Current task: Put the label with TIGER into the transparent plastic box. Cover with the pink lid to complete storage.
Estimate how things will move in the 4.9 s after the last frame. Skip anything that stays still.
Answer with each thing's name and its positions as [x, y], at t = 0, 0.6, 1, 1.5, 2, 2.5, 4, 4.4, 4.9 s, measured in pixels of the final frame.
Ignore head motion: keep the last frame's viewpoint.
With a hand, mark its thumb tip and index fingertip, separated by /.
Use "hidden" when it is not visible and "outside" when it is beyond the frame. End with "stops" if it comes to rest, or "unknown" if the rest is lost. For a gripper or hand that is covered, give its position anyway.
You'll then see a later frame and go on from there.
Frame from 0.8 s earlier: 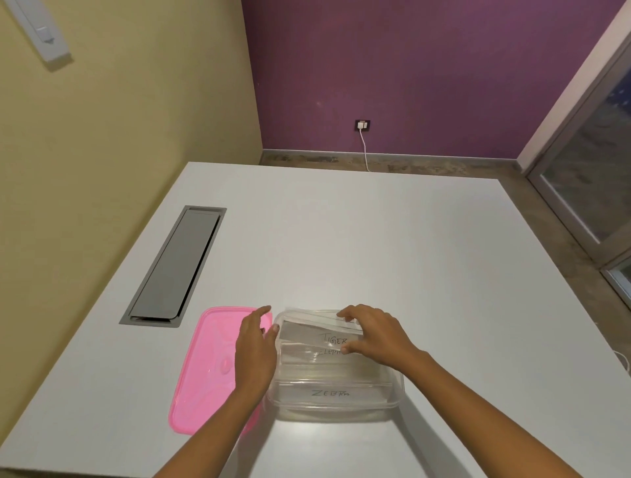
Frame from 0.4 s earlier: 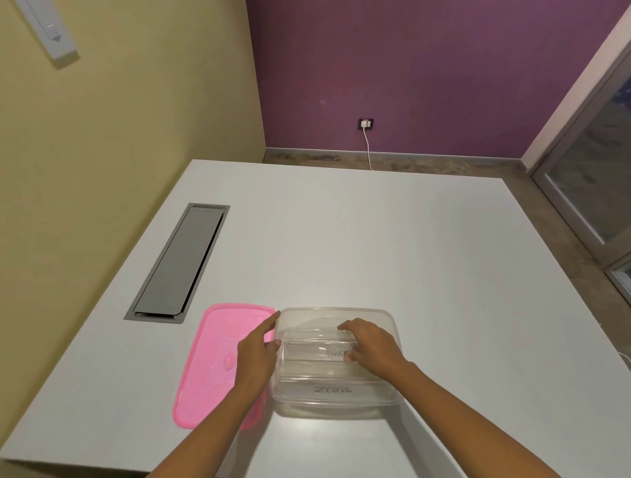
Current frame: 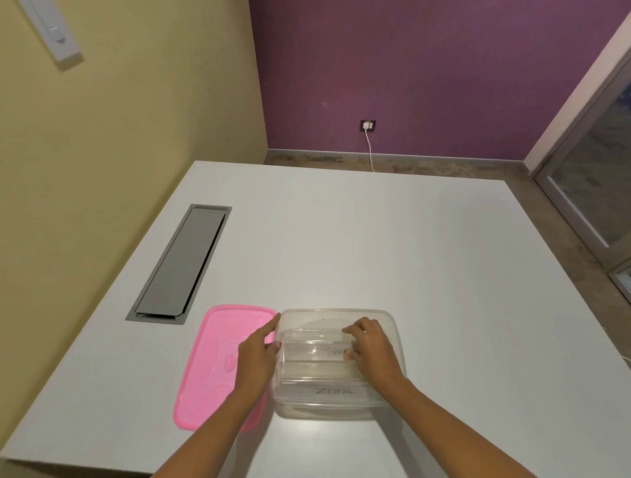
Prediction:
pink plastic lid: [228, 364] [228, 364] [228, 364] [227, 361] [231, 311] [271, 320] [337, 356] stops
left hand: [276, 344]/[278, 313] [279, 339]/[280, 313] [257, 367]/[264, 371] [257, 422]/[253, 423] [215, 345]/[220, 347] [204, 280]/[226, 287] [286, 315]/[284, 312] [285, 313]/[284, 310] [281, 304]/[282, 315]
right hand: [354, 360]/[345, 337] [350, 348]/[343, 331] [387, 339]/[381, 321] [404, 356]/[396, 320] [406, 355]/[399, 320] [391, 320]/[384, 305] [400, 344]/[403, 342] [393, 303]/[388, 314] [396, 312]/[388, 319]

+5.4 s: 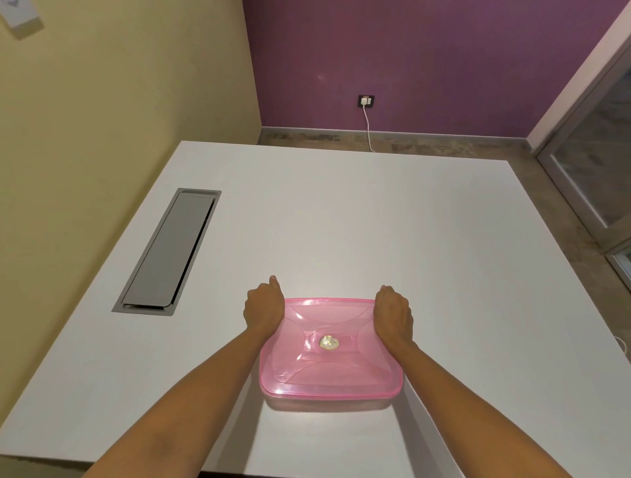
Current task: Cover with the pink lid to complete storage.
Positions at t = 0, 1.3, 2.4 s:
left hand: [270, 287]/[266, 288] [251, 332]/[258, 349] [246, 332]/[257, 356]
right hand: [392, 300]/[383, 305] [392, 300]/[385, 306] [404, 332]/[400, 351]

